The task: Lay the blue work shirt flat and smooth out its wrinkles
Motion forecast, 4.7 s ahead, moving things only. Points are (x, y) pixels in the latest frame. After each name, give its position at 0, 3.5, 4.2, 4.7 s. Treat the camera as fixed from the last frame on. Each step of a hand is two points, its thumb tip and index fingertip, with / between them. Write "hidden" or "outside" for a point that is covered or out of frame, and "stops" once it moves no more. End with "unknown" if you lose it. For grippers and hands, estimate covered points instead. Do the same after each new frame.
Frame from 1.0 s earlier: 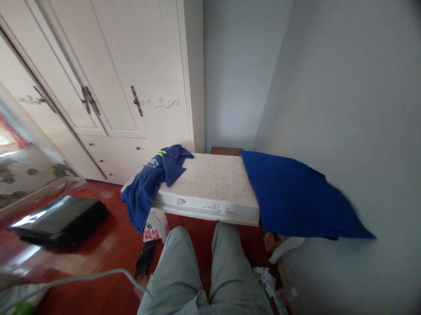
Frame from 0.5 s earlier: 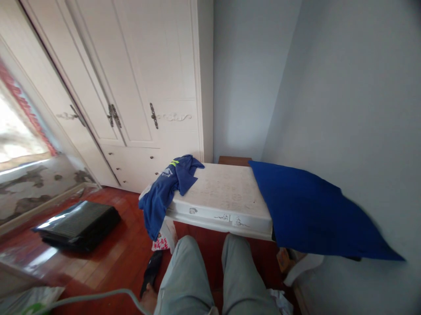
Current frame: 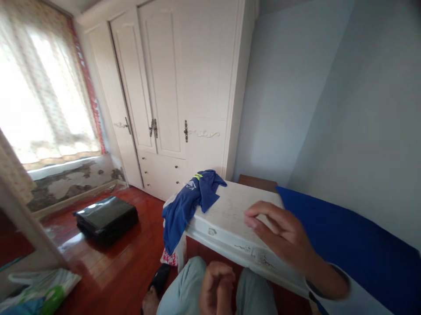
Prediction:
blue work shirt with reflective stripe: (189, 201) (247, 230) (249, 227) (246, 237)

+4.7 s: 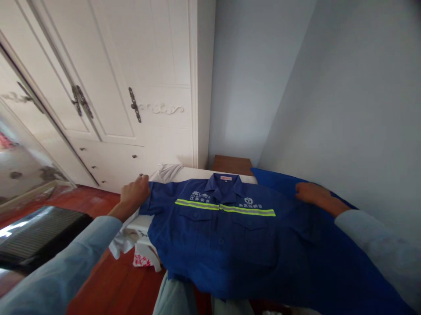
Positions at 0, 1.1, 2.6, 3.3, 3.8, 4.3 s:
blue work shirt with reflective stripe: (222, 234) (219, 226) (217, 227) (219, 227) (219, 225) (217, 223)
left hand: (147, 184)/(148, 182) (198, 172)/(195, 172) (216, 177)/(210, 172) (219, 180)/(216, 174) stops

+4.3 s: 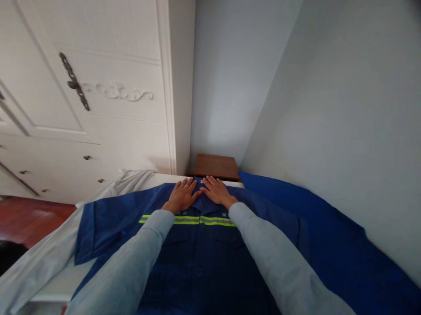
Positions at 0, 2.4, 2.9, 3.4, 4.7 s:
blue work shirt with reflective stripe: (199, 252) (200, 265) (199, 286) (201, 280) (201, 267)
right hand: (201, 188)/(203, 179) (313, 249)/(311, 233) (316, 257)/(314, 238) (286, 238)/(284, 218) (225, 209)/(230, 198)

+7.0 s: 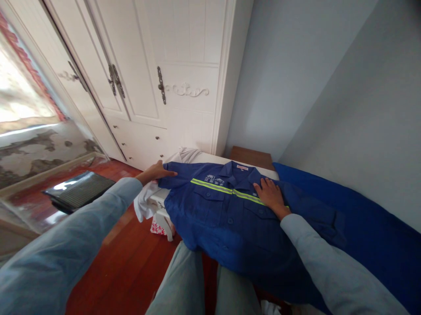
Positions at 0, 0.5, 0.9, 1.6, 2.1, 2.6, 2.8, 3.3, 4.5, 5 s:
left hand: (176, 174)/(163, 165) (169, 173)/(169, 163) (222, 184)/(219, 173) (216, 182)/(215, 172) (217, 182)/(215, 172) (214, 178)/(213, 175) (215, 181)/(214, 180) (208, 206)/(207, 192) (190, 232)/(179, 217) (167, 235)/(167, 236)
right hand: (255, 185)/(262, 179) (255, 183)/(262, 178) (255, 183)/(262, 178) (257, 182)/(262, 176) (227, 223)/(230, 203) (262, 231)/(271, 215) (263, 236)/(270, 219) (270, 253)/(277, 230) (266, 296)/(269, 281) unknown

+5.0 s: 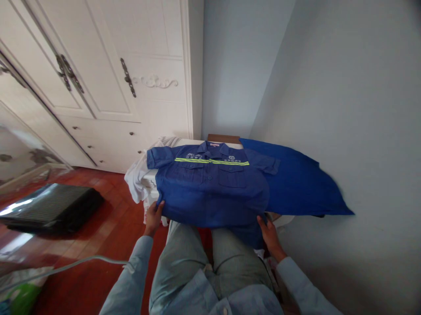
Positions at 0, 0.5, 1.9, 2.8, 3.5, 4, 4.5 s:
left hand: (164, 202)/(163, 206) (164, 204)/(166, 212) (222, 155)/(221, 150) (229, 162)/(225, 157) unknown

